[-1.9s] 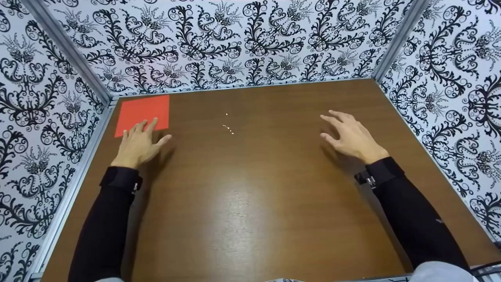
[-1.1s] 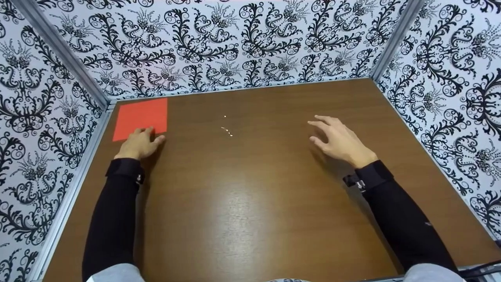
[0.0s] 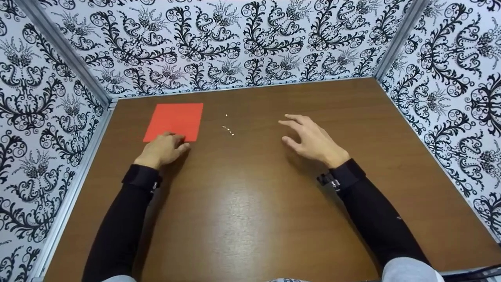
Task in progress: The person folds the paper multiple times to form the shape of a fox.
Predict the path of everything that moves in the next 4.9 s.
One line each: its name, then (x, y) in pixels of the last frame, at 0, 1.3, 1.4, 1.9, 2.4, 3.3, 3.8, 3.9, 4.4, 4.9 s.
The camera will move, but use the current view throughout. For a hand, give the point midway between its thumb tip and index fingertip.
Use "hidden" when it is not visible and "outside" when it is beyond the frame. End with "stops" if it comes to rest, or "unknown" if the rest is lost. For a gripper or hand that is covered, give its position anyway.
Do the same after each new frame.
red square origami paper: (175, 122) (219, 134) (222, 134) (233, 137) (244, 141) (246, 142) (246, 145) stops
left hand: (189, 142) (230, 161) (233, 162) (243, 167) (252, 172) (247, 165) (240, 158) (240, 157) (240, 159) (240, 163)
right hand: (283, 132) (271, 138) (270, 139) (266, 144) (265, 154) (266, 161) (267, 163) stops

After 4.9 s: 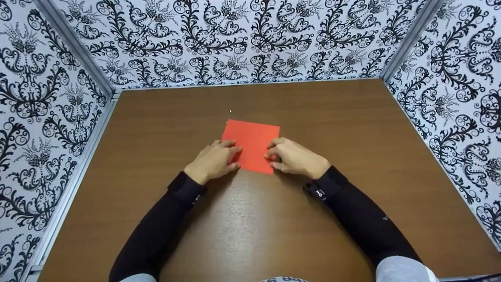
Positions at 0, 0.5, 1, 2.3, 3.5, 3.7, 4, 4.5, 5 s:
left hand: (242, 160) (241, 154) (239, 152) (241, 155) (239, 146) (235, 138) (231, 132) stops
right hand: (270, 165) (270, 169) (267, 170) (266, 174) stops

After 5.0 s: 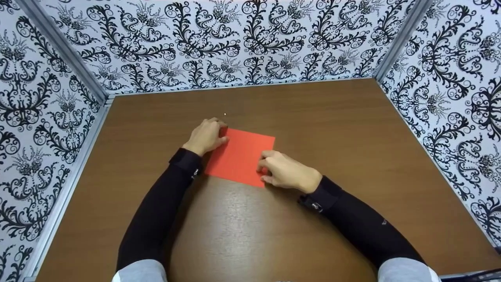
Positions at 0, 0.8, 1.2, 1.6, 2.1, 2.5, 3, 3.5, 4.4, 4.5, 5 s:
red square origami paper: (241, 155) (241, 155) (241, 156) (241, 156) (242, 156) (242, 155) (242, 155) (243, 156) (250, 156) stops
left hand: (228, 134) (231, 133) (230, 133) (230, 134) (231, 134) (232, 131) (229, 126) (233, 129) (249, 162) (250, 163) (250, 169)

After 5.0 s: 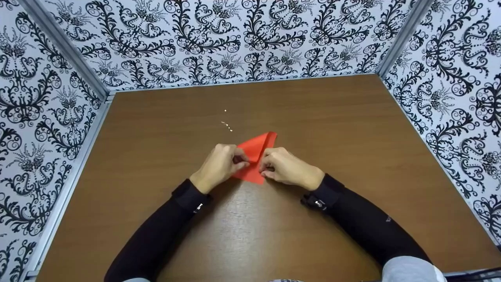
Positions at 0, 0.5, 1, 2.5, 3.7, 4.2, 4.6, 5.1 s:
left hand: (250, 165) (251, 169) (252, 173) (254, 178) (257, 180) (258, 181) stops

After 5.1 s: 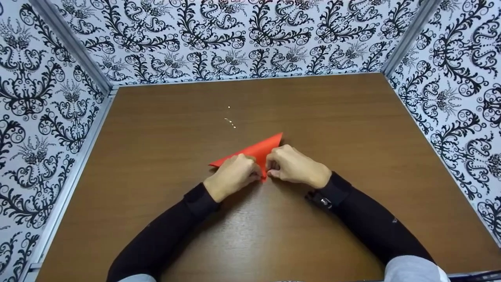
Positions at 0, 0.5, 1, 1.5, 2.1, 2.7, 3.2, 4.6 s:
right hand: (271, 174) (271, 174) (270, 174) (271, 172) (267, 159) (267, 161) (267, 163) (269, 167)

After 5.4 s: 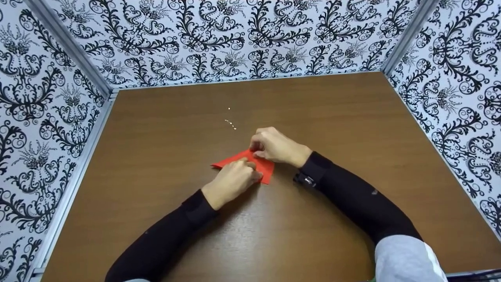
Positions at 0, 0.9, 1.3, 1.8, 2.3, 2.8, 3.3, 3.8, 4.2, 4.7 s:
right hand: (254, 154) (250, 149) (251, 147) (252, 147) (256, 146) (263, 144) (270, 141) (275, 140) (279, 138) (288, 135)

